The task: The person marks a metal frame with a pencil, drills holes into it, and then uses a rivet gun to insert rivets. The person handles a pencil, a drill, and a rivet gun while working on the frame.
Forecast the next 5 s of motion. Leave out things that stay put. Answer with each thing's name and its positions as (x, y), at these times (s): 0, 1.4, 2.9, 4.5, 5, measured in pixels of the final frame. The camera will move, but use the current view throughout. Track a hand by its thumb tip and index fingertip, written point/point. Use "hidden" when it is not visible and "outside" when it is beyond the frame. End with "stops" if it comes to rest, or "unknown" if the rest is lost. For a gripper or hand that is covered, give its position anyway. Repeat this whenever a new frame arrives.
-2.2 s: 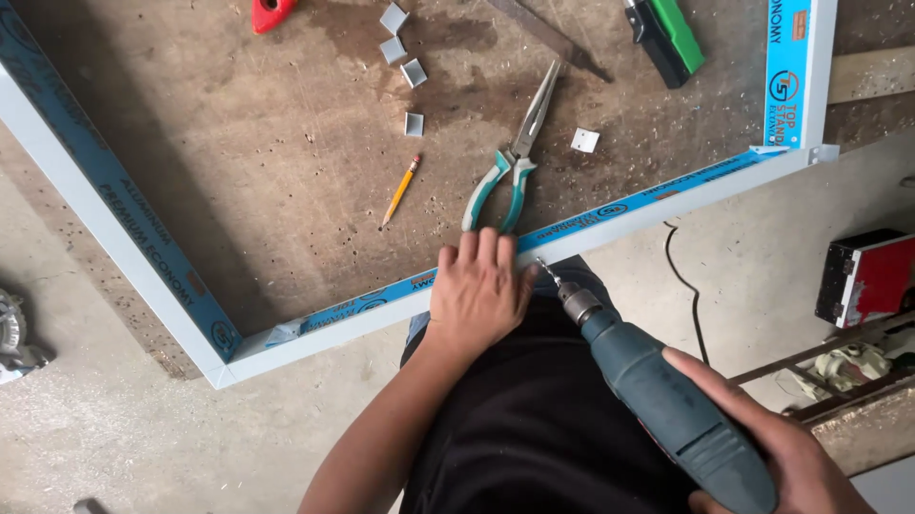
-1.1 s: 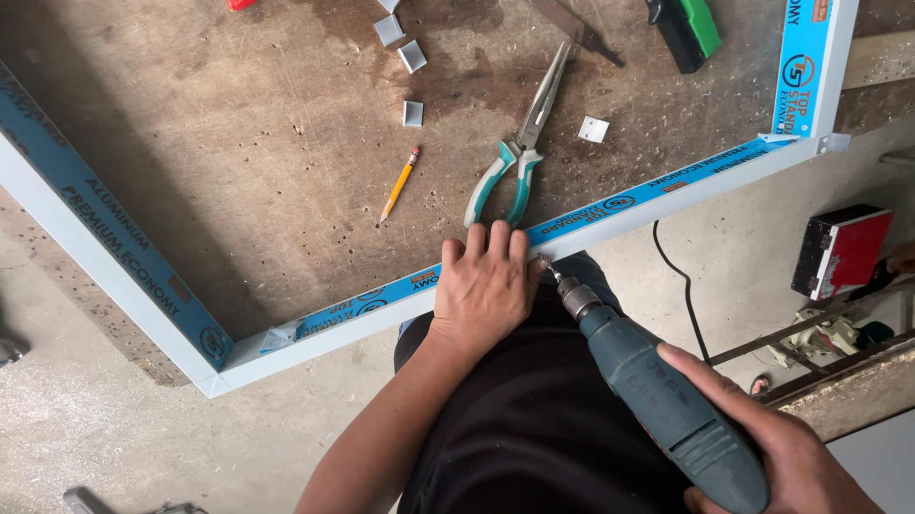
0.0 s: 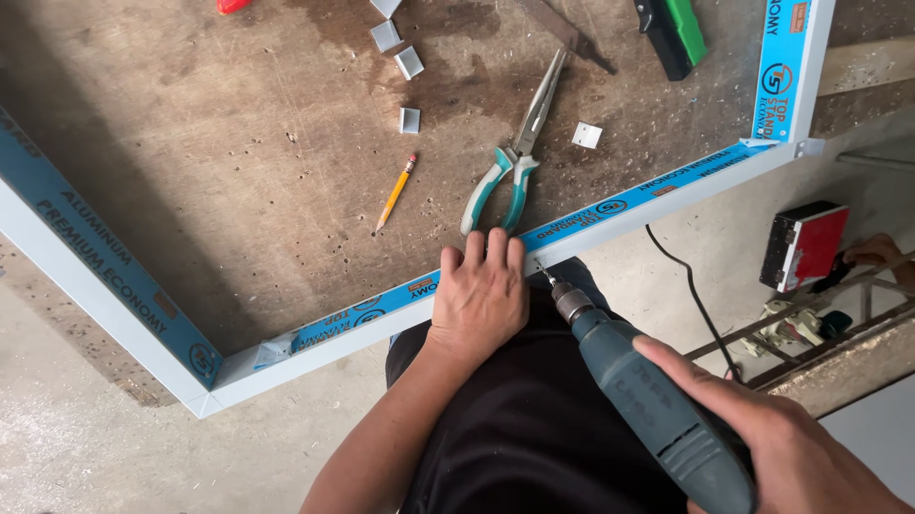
dark teal electric drill: (650, 403) (914, 351) outside stops
rivet gun with green handle: (669, 33) (669, 33) (669, 33) hidden (449, 256)
left hand: (515, 272)/(509, 269) (557, 263)/(513, 257) (482, 246)/(479, 208) unknown
right hand: (695, 484)/(623, 316) outside (860, 12)/outside outside outside

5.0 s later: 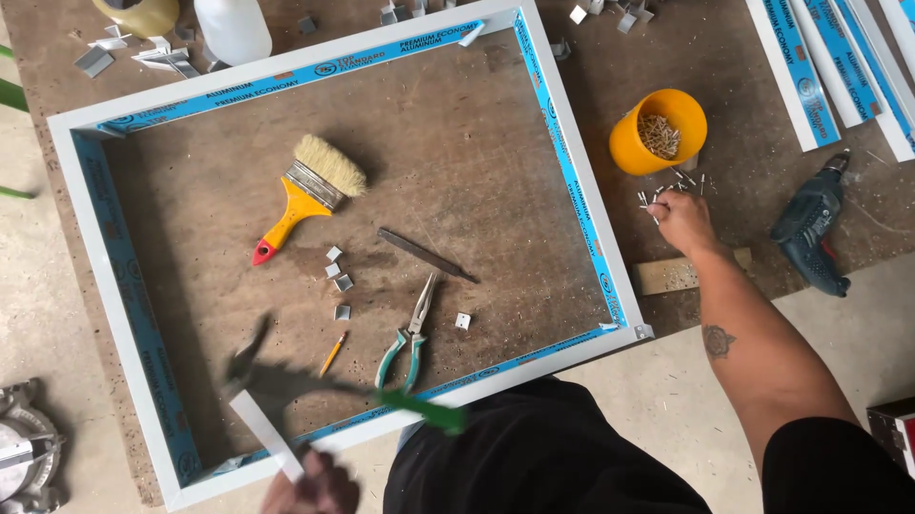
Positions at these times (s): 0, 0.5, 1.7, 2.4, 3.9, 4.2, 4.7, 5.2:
rivet gun with green handle: (307, 393) (417, 404) (403, 420) (367, 374) outside outside outside outside
small white drilled angle bracket: (463, 321) (463, 321) (463, 321) (463, 321) (455, 391) (434, 409) (407, 411) (412, 417)
white blind rivet: hidden (541, 215) (327, 373) (315, 359) (249, 453) (280, 434) (314, 437) (335, 439)
left hand: (334, 484)/(337, 451) (372, 498)/(379, 475) outside outside/(323, 418) outside/(278, 501) outside/(297, 489) outside/(324, 493) outside/(340, 497)
right hand: (650, 208)/(654, 208) (542, 223)/(547, 229) (318, 398)/(310, 392) (315, 474)/(300, 408) (464, 394)/(463, 381) (446, 413)/(446, 402) (427, 424)/(420, 397) (426, 416)/(419, 403)

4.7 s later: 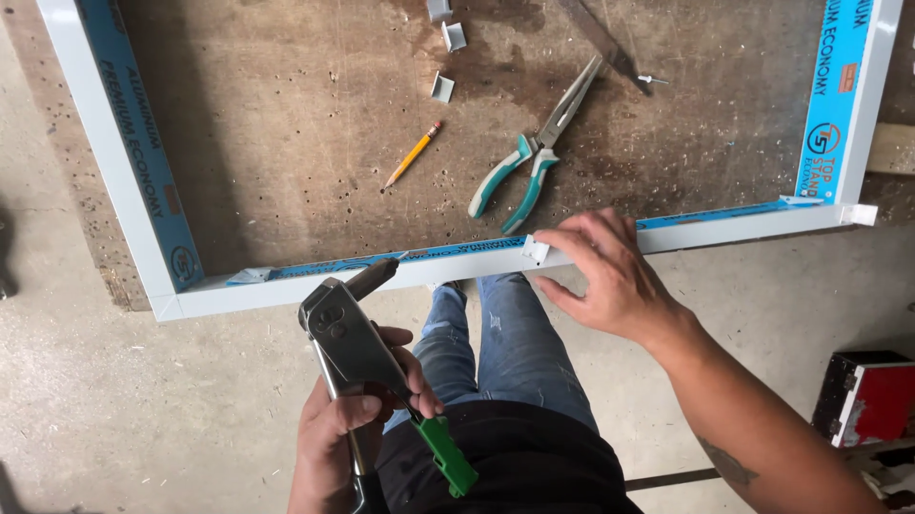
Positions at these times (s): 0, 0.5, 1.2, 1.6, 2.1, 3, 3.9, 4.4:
rivet gun with green handle: (372, 368) (394, 372) (443, 351) (460, 358) (479, 383) (498, 350) (507, 339) (510, 330)
small white drilled angle bracket: (535, 250) (541, 259) (547, 256) (550, 256) (560, 258) (558, 258) (577, 253) (582, 251)
white blind rivet: (403, 257) (430, 266) (489, 256) (505, 261) (521, 292) (542, 270) (548, 263) hidden
left hand: (374, 405)/(407, 337) (398, 409)/(427, 347) (448, 387)/(474, 333) (468, 386)/(487, 337) (441, 394)/(509, 372) (478, 346)/(506, 371) (514, 340)/(503, 378) (517, 333)/(506, 372)

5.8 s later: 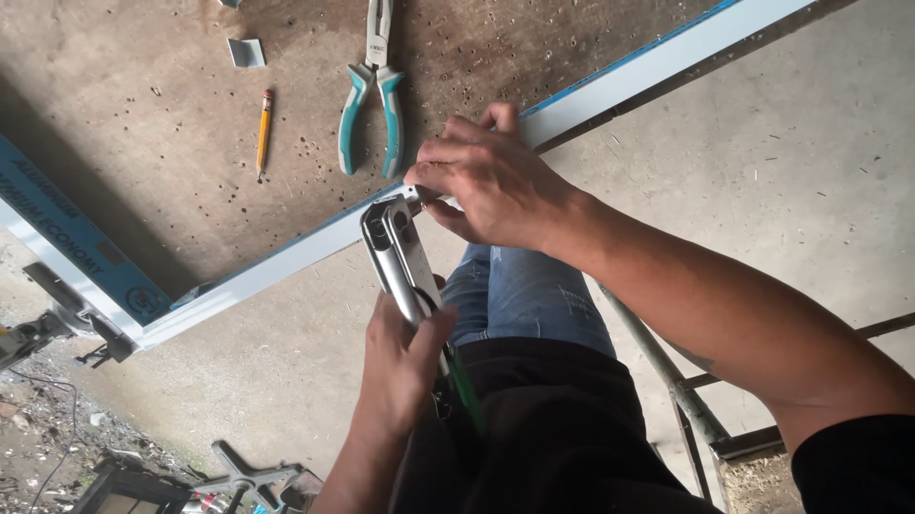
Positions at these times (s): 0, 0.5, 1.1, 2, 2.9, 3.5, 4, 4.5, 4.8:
rivet gun with green handle: (417, 293) (378, 297) (400, 296) (419, 298) (429, 302) (456, 286) (418, 314) (444, 304) (449, 296)
left hand: (441, 313)/(446, 311) (384, 348)/(395, 328) (412, 357)/(412, 317) (390, 301)/(457, 340) (416, 281)/(471, 327) (486, 324)/(481, 314) (439, 354)/(442, 339) (478, 355)/(467, 326) (487, 333)/(473, 319)
right hand: (417, 213)/(418, 185) (426, 202)/(413, 182) (421, 201)/(416, 184) (410, 211)/(411, 185) (431, 206)/(407, 188) stops

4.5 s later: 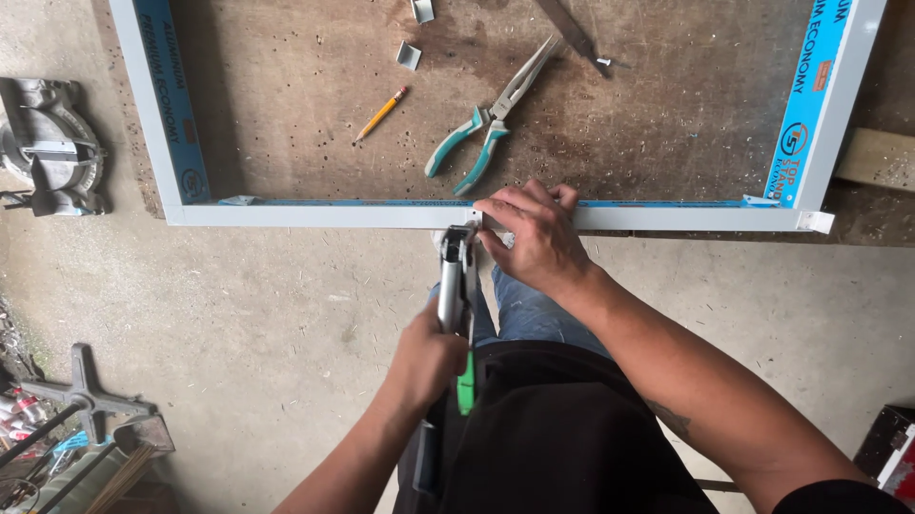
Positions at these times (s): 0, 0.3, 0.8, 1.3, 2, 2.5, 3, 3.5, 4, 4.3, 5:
rivet gun with green handle: (455, 307) (459, 303) (464, 309) (466, 305) (468, 308) (469, 309) (468, 304) (467, 301) (432, 332) (304, 421) (123, 372)
left hand: (465, 357)/(461, 332) (479, 343)/(466, 329) (468, 315)/(481, 348) (479, 297)/(487, 343) (466, 286)/(489, 340) (465, 280)/(489, 342) (455, 306)/(481, 336) (450, 284)/(487, 335) (397, 311)/(449, 349) (345, 448)/(349, 409) (197, 372)/(215, 356)
right hand: (481, 232)/(475, 210) (482, 233)/(477, 210) (476, 232)/(476, 211) (482, 235)/(478, 212) (481, 234)/(477, 210) (480, 234)/(476, 212) (481, 234)/(477, 212) (480, 234)/(475, 211) (484, 231)/(477, 212) (482, 228)/(476, 213) (606, 77)/(610, 49)

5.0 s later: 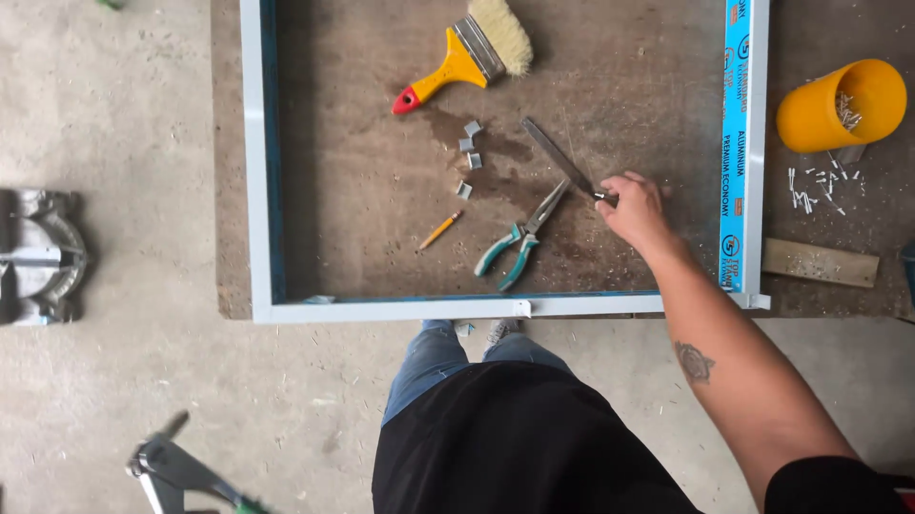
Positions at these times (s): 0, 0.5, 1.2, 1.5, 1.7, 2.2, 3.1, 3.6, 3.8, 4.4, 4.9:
dark teal electric drill: (909, 271) (909, 271) (909, 271) (909, 271) (909, 271) (909, 271) (909, 271) outside (911, 262) (813, 396) (521, 401)
rivet gun with green handle: (183, 471) (361, 329) (378, 295) (376, 290) (374, 288) (348, 211) (378, 129) (414, 142) (405, 152) stops
white blind rivet: (600, 196) (557, 171) (368, 165) (372, 162) (378, 136) (389, 90) hidden hidden (434, 73) stops
left hand: (247, 469)/(261, 452) (304, 407)/(331, 387) (311, 366)/(338, 351) (306, 363)/(334, 348) (307, 362)/(333, 348) (336, 308)/(380, 199) (383, 161)/(368, 132) (418, 194)/(397, 152) (391, 227)/(367, 202) (553, 408)/(570, 344) (531, 492)/(524, 399)
right hand: (601, 201)/(601, 184) (564, 167)/(563, 169) (378, 141)/(372, 129) (375, 143)/(373, 132) (349, 172)/(345, 163) (380, 251)/(369, 208) (886, 266)/outside (899, 219)/outside unknown

